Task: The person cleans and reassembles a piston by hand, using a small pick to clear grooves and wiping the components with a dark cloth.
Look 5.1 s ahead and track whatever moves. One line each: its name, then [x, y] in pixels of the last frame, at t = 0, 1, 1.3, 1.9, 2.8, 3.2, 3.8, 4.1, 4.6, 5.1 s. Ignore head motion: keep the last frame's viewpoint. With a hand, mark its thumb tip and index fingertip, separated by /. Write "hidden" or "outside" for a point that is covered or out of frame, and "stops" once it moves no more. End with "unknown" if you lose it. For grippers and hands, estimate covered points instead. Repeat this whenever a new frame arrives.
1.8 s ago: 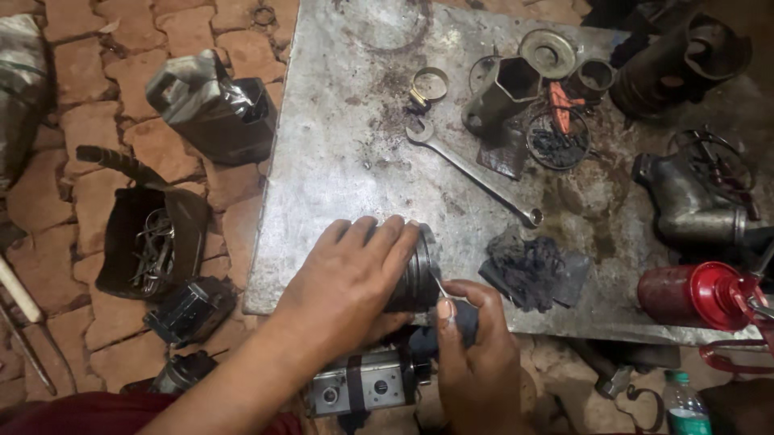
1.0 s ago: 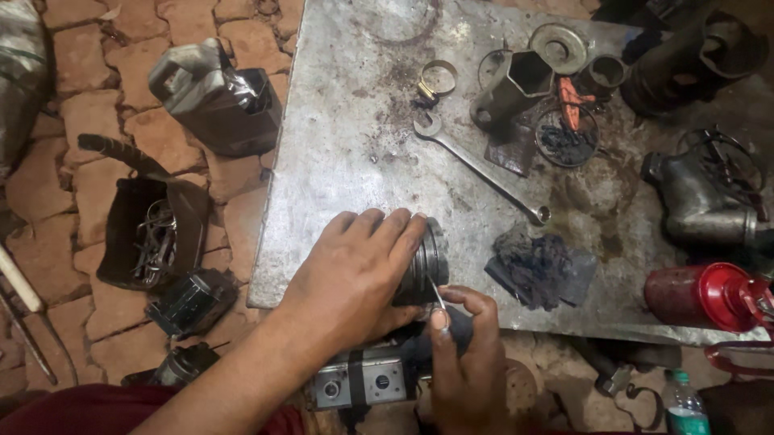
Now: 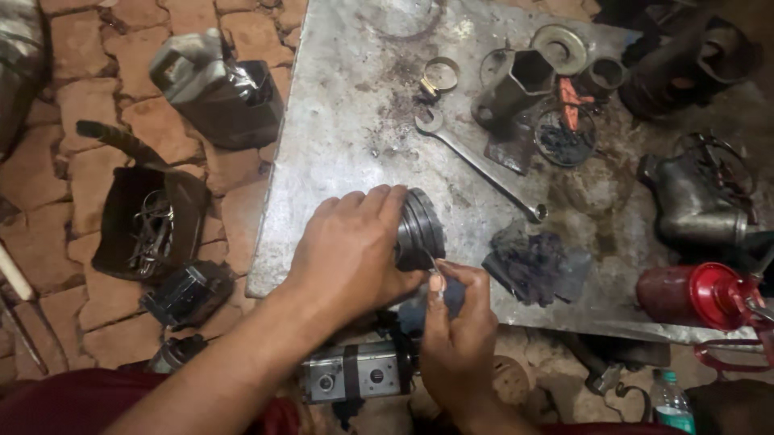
small thin metal pick: [433, 262] [435, 267] [437, 266] [437, 267] [425, 263] [426, 253] [422, 266] [420, 255] [423, 266] [430, 280]
dark blue cloth: [433, 302] [436, 310] [441, 308] [441, 309] [427, 302] [426, 291] [425, 308] [429, 296] [431, 307] [441, 326]
left hand: [415, 279]/[396, 187] [406, 288]/[398, 189] [405, 290]/[399, 195] [407, 289]/[400, 194] [413, 275]/[398, 191] [408, 269]/[396, 189] [414, 272]/[391, 186] [408, 278]/[388, 166] [411, 277]/[389, 199] [414, 290]/[398, 196]
right hand: [436, 284]/[442, 270] [438, 281]/[443, 270] [437, 283]/[441, 273] [439, 283]/[439, 275] [430, 283]/[437, 267] [426, 271]/[432, 260] [427, 281]/[433, 271] [424, 272]/[431, 262] [425, 286]/[432, 274] [438, 304]/[445, 290]

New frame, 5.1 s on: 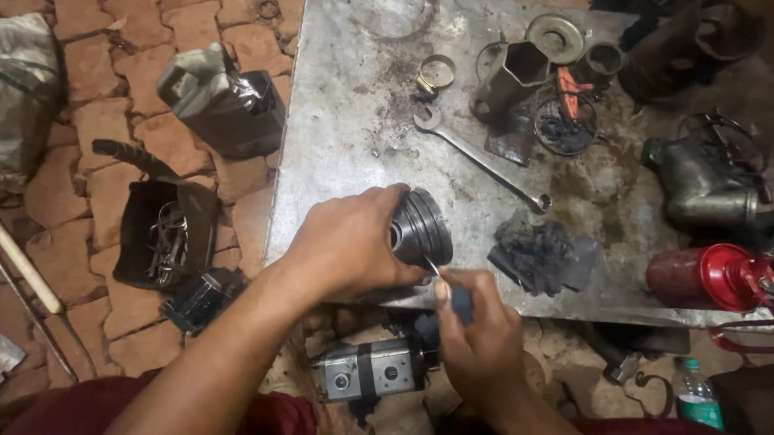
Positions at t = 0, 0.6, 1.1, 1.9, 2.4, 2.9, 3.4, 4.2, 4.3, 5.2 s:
grooved metal piston: [403, 232] [405, 232] [408, 232] [423, 257] [415, 248] [417, 254] [418, 245] [415, 253] [414, 256] [422, 257]
small thin metal pick: [433, 267] [452, 249] [453, 250] [467, 280] [460, 270] [460, 257] [463, 266] [457, 247] [457, 247] [549, 230]
dark blue cloth: [445, 312] [457, 290] [455, 291] [475, 322] [466, 312] [464, 301] [471, 305] [466, 286] [470, 291] [571, 290]
left hand: [416, 277]/[398, 186] [417, 276]/[401, 183] [424, 280]/[403, 183] [434, 306]/[415, 213] [439, 290]/[411, 201] [436, 301]/[421, 202] [440, 290]/[415, 196] [436, 296]/[414, 214] [427, 298]/[416, 218] [433, 305]/[421, 212]
right hand: [442, 291]/[449, 276] [457, 265]/[461, 252] [458, 269]/[462, 258] [469, 301]/[479, 292] [464, 293]/[475, 281] [465, 282]/[473, 270] [466, 283]/[475, 274] [462, 260]/[464, 254] [467, 262]/[462, 256] [586, 252]/[571, 218]

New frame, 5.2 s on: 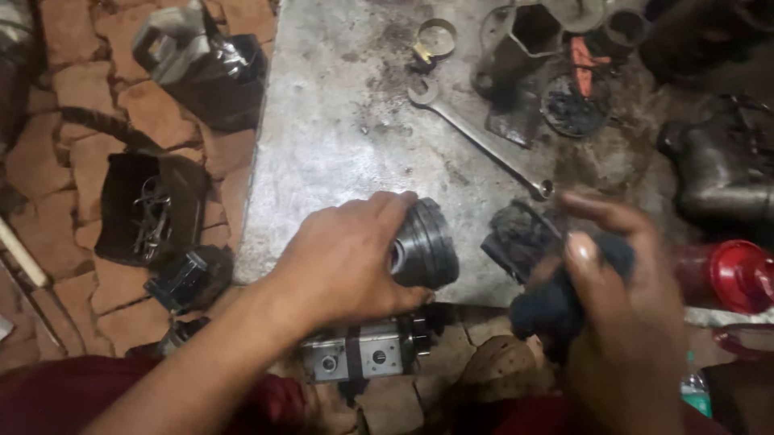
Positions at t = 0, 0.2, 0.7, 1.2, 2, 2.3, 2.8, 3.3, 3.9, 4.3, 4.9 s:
grooved metal piston: [406, 248] [403, 243] [402, 241] [398, 240] [396, 239] [401, 233] [379, 222] [389, 250] [394, 251] [394, 266] [396, 262]
small thin metal pick: [544, 222] [474, 243] [447, 269] [541, 193] [485, 164] [472, 185] [469, 198] [467, 210] [452, 238] [449, 263] [447, 283]
dark blue cloth: [566, 290] [515, 308] [455, 324] [527, 273] [425, 241] [403, 252] [491, 314] [470, 291] [457, 305] [446, 319] [452, 353]
left hand: [416, 300]/[406, 198] [421, 297]/[400, 195] [418, 291]/[393, 202] [412, 294]/[392, 189] [416, 295]/[395, 192] [405, 289]/[384, 216] [400, 272]/[373, 201] [405, 313]/[407, 197] [401, 318]/[391, 203] [391, 329]/[404, 216] [396, 325]/[418, 205]
right hand: [585, 249]/[570, 209] [529, 263]/[502, 236] [458, 289]/[450, 317] [564, 193]/[542, 230] [521, 168]/[484, 205] [493, 211]/[471, 238] [553, 245]/[513, 270] [472, 229]/[465, 247] [463, 262]/[461, 260] [444, 278]/[455, 278] [448, 296]/[454, 304]

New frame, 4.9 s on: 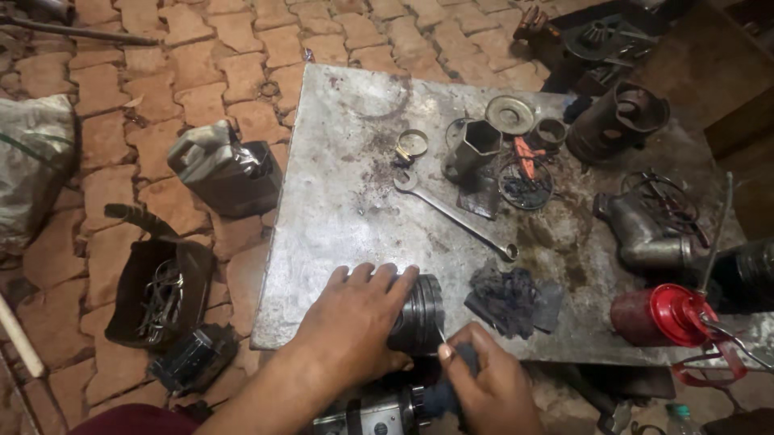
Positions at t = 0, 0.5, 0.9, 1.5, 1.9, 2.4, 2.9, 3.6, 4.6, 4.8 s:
grooved metal piston: [399, 314] [403, 305] [396, 276] [401, 280] [402, 279] [401, 277] [398, 278] stops
small thin metal pick: [441, 335] [438, 311] [448, 280] [463, 236] stops
dark blue cloth: [450, 381] [439, 354] [439, 386] [468, 272] stops
dark gray sandpaper piece: [547, 306] [547, 306] [547, 306] [553, 301] [557, 298] [549, 272] [451, 284] [442, 292] [431, 286] [430, 266]
left hand: [402, 369]/[413, 267] [403, 352]/[411, 266] [410, 322]/[390, 247] [411, 324]/[397, 243] [410, 321]/[397, 239] [411, 321]/[398, 240] [409, 323]/[397, 237] [408, 327]/[395, 242] [408, 322]/[390, 253] [406, 320]/[396, 248]
right hand: [443, 344]/[449, 353] [438, 329]/[444, 340] [436, 354]/[443, 361] [508, 267]/[531, 240] [549, 309]/[578, 308] [539, 295]/[561, 294] [442, 287]/[453, 278] [436, 295]/[450, 300] [428, 299]/[439, 307] [425, 280]/[436, 290]

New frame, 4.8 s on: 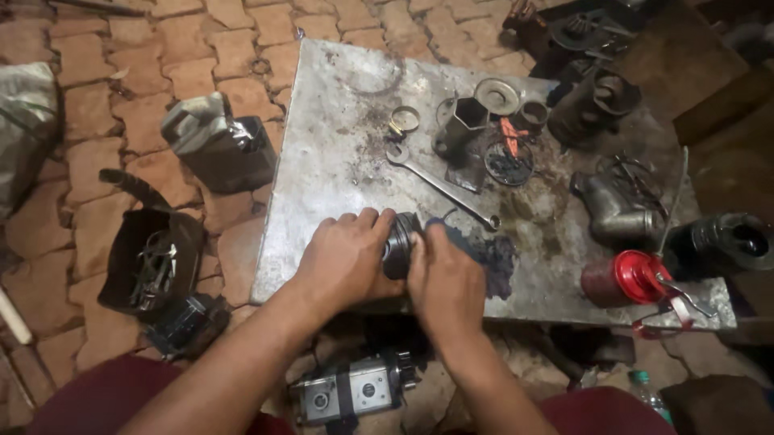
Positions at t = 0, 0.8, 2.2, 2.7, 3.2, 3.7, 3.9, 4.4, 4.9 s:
grooved metal piston: [386, 247] [370, 258] [370, 258] [370, 258] [388, 239] [389, 241] [389, 244] [387, 245] [391, 230]
dark gray sandpaper piece: [420, 232] [413, 242] [419, 215] [425, 223] [430, 232] [417, 239] [414, 232] [410, 220] [421, 238]
left hand: [397, 283]/[387, 216] [362, 240]/[298, 135] [271, 411]/[273, 390] outside [418, 276]/[384, 192] [404, 283]/[384, 217] [401, 281]/[387, 219] [397, 276]/[388, 222] [414, 261]/[386, 218]
right hand: [414, 245]/[425, 254] [410, 242]/[420, 240] [427, 221]/[441, 224] [426, 228]/[436, 222] [430, 245]/[444, 242] [420, 252]/[436, 253] [417, 244]/[433, 255] [415, 230]/[427, 237] [419, 249]/[430, 259]

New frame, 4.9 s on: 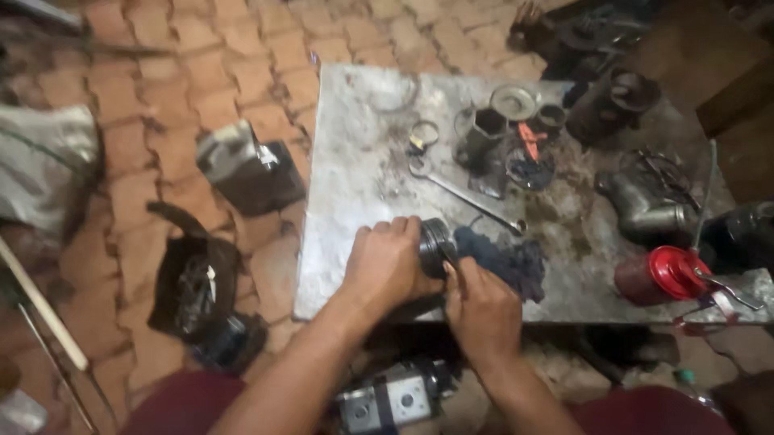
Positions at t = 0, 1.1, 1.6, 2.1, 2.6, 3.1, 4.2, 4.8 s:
grooved metal piston: [418, 249] [427, 249] [425, 250] [424, 252] [424, 251] [423, 251] [429, 261] [432, 261]
dark gray sandpaper piece: [450, 256] [460, 247] [452, 226] [450, 228] [461, 261] [450, 224] [464, 266] [467, 241]
left hand: [442, 278]/[413, 237] [450, 280]/[423, 238] [440, 279]/[424, 239] [435, 281]/[423, 241] [444, 284]/[419, 238] [432, 284]/[423, 235] [446, 295]/[419, 250] [450, 290]/[431, 250]
right hand: [447, 266]/[458, 276] [458, 257]/[474, 264] [456, 238]/[469, 244] [454, 247]/[464, 252] [454, 261]/[467, 271] [452, 237]/[463, 240] [457, 275]/[467, 283] [463, 252]/[476, 256]

